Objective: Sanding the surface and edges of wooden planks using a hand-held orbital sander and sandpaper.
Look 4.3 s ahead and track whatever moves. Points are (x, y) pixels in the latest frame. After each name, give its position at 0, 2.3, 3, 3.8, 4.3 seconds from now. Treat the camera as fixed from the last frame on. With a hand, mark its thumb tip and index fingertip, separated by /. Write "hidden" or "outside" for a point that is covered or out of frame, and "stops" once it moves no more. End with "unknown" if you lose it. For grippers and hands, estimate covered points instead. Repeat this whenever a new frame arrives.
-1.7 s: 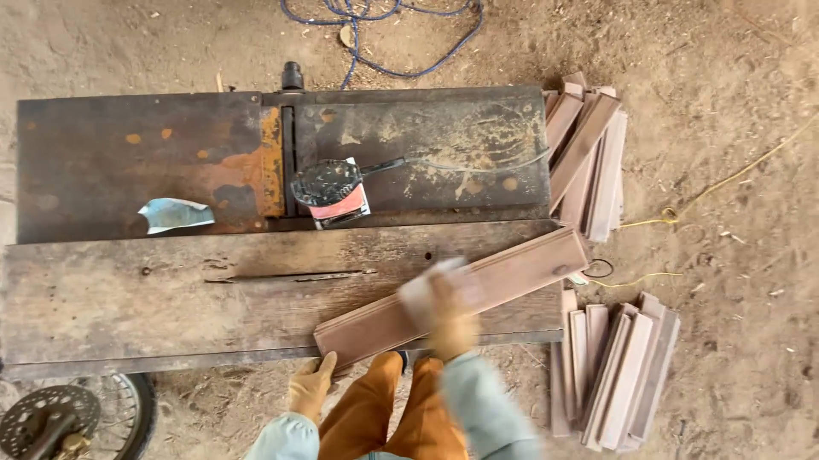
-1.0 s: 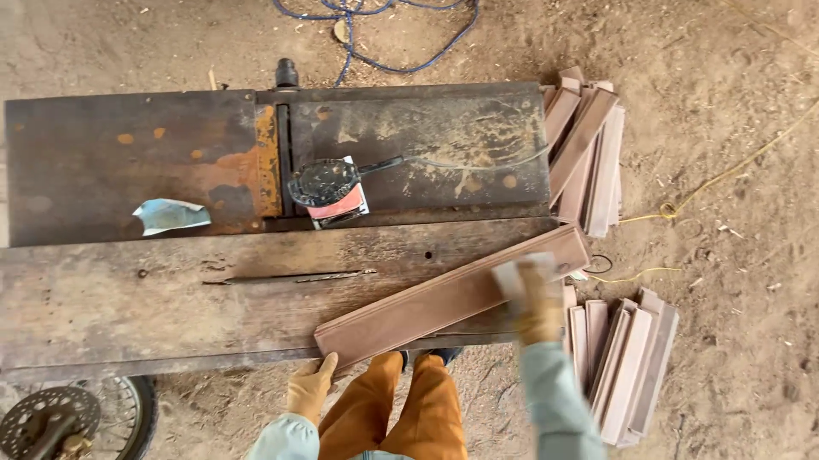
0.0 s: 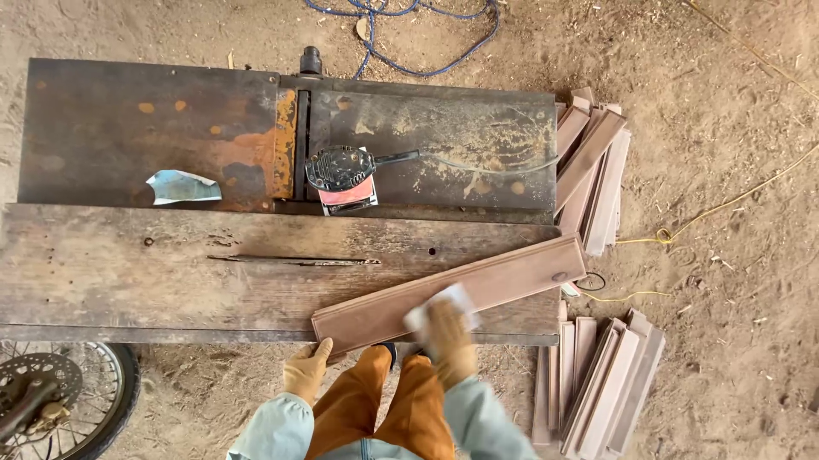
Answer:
red and black orbital sander: (343, 176) (612, 291) (501, 275) (464, 276) (366, 296)
white sandpaper sheet: (440, 314) (131, 273) stops
reddish wooden plank with a knot: (449, 298) hidden (429, 285) stops
right hand: (457, 325)/(452, 297) (630, 303)/(664, 279) (509, 299)/(523, 257) (463, 292)/(479, 259) (350, 310)/(368, 294)

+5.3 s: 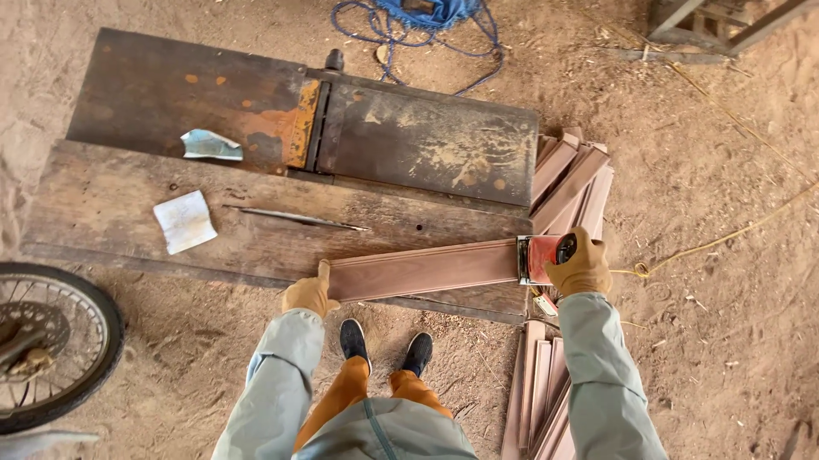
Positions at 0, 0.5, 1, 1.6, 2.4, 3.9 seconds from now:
red and black orbital sander: (548, 258) (436, 275) (342, 292) (302, 296) (365, 300) (446, 286)
left hand: (338, 306)/(320, 259) (334, 308)/(315, 260) (291, 301)/(301, 293) (265, 309)/(310, 300) (332, 299)/(338, 303) (323, 301)/(327, 301)
right hand: (547, 260)/(569, 237) (437, 276)/(449, 245) (339, 300)/(352, 265) (301, 313)/(308, 268) (362, 305)/(376, 275) (447, 294)/(463, 259)

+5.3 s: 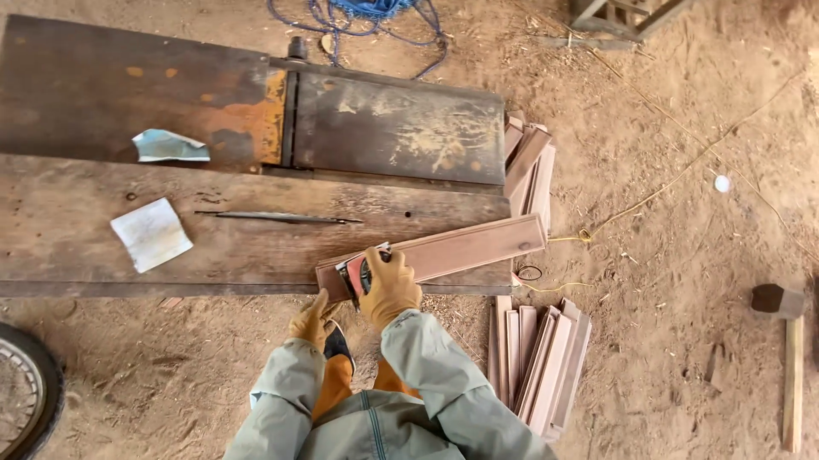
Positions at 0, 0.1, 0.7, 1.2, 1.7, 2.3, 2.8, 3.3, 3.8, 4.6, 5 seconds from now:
red and black orbital sander: (362, 273) (388, 269) (547, 228) (612, 194) (559, 78) (374, 141) (349, 153) (347, 155) (348, 154) (346, 155) (357, 148)
reddish wooden plank with a knot: (433, 256) (436, 256) (460, 251) (459, 254) (461, 250) (455, 254) (447, 251) stops
left hand: (320, 290)/(328, 296) (337, 290)/(326, 301) (351, 286)/(344, 299) (347, 285)/(343, 298) (348, 283)/(343, 298) (350, 288)/(338, 301) (353, 288)/(343, 300) (355, 288)/(344, 299) (354, 287)/(345, 299) (353, 290)/(343, 299) (356, 284)/(344, 295)
right hand: (363, 284)/(371, 256) (384, 276)/(395, 249) (549, 235)/(561, 203) (614, 195)/(626, 166) (559, 113)/(542, 102) (385, 143)/(359, 112) (354, 149)/(327, 125) (355, 153)/(326, 130) (354, 154)/(326, 131) (355, 154)/(324, 130) (355, 155)/(332, 110)

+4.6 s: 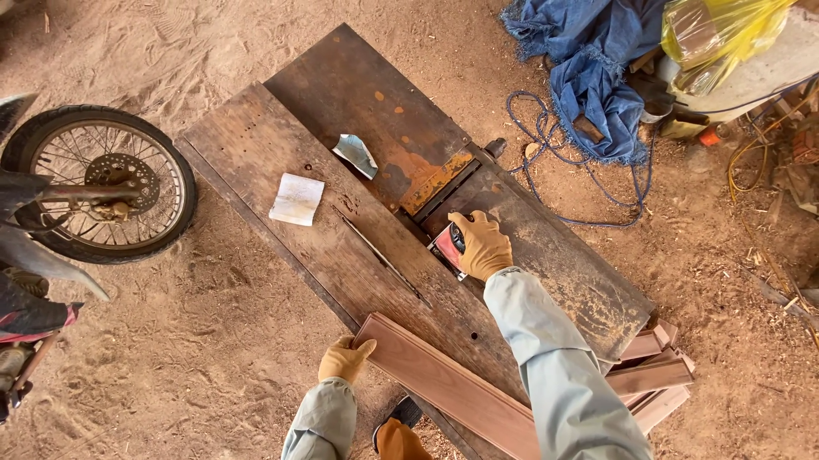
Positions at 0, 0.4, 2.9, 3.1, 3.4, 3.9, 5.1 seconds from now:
reddish wooden plank with a knot: (458, 388) (462, 391) (684, 420) (686, 414) stops
right hand: (460, 249)/(453, 216) (460, 251)/(469, 207) outside/(599, 457) outside outside outside outside

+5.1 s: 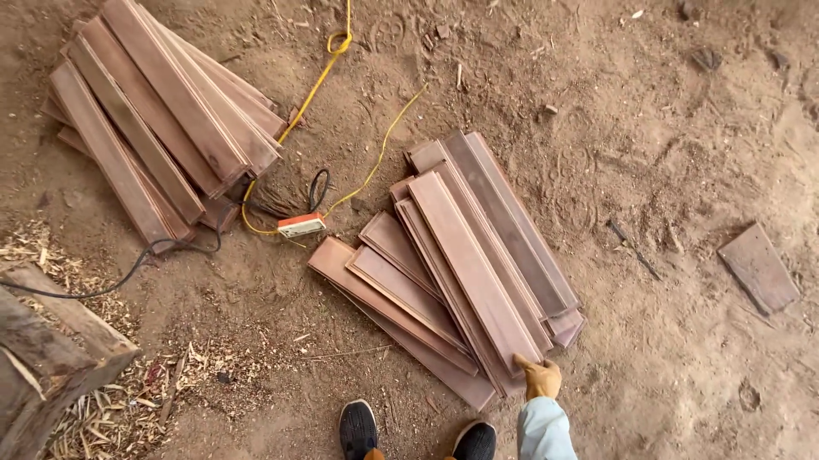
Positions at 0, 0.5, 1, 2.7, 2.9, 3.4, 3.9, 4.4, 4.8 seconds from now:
pale pinkish wooden plank: (475, 273) (415, 326) outside outside stops
right hand: (517, 352)/(547, 358) (454, 339)/(458, 330) outside unknown

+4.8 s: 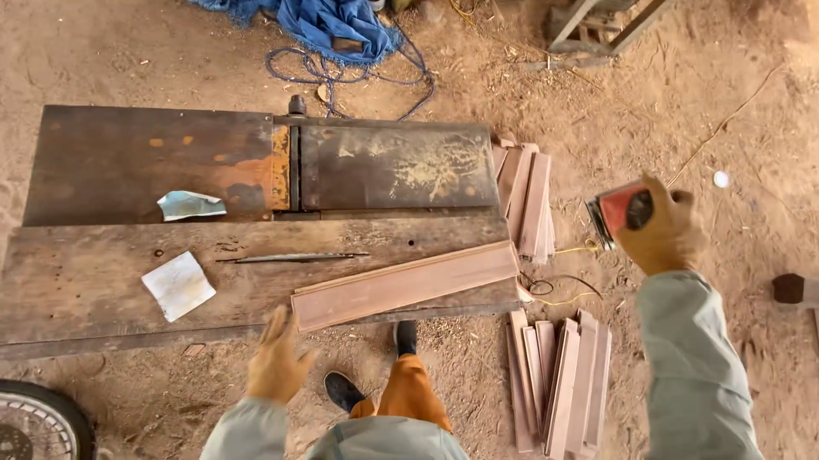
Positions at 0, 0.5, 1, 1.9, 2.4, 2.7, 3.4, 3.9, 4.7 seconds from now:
red and black orbital sander: (622, 212) (540, 264) (517, 256) (391, 276) (476, 257) (538, 243) (484, 260) (409, 276) (353, 286)
pale pinkish wooden plank: (407, 285) (441, 272) (441, 272) (446, 265) (445, 268) (452, 267) (443, 270) stops
left hand: (316, 349)/(291, 309) (346, 322)/(329, 273) (354, 323)/(334, 271) (360, 320)/(338, 267) (360, 322)/(338, 269) (362, 322)/(339, 268) (363, 324)/(339, 269) (359, 321)/(333, 268) (345, 309)/(333, 271)
right hand: (620, 222)/(638, 182) (543, 264)/(558, 238) (514, 257)/(528, 226) (379, 272)/(398, 255) (473, 253)/(488, 230) (543, 240)/(553, 220) (489, 261)/(501, 231) (416, 276)/(424, 243) (363, 289)/(371, 253)

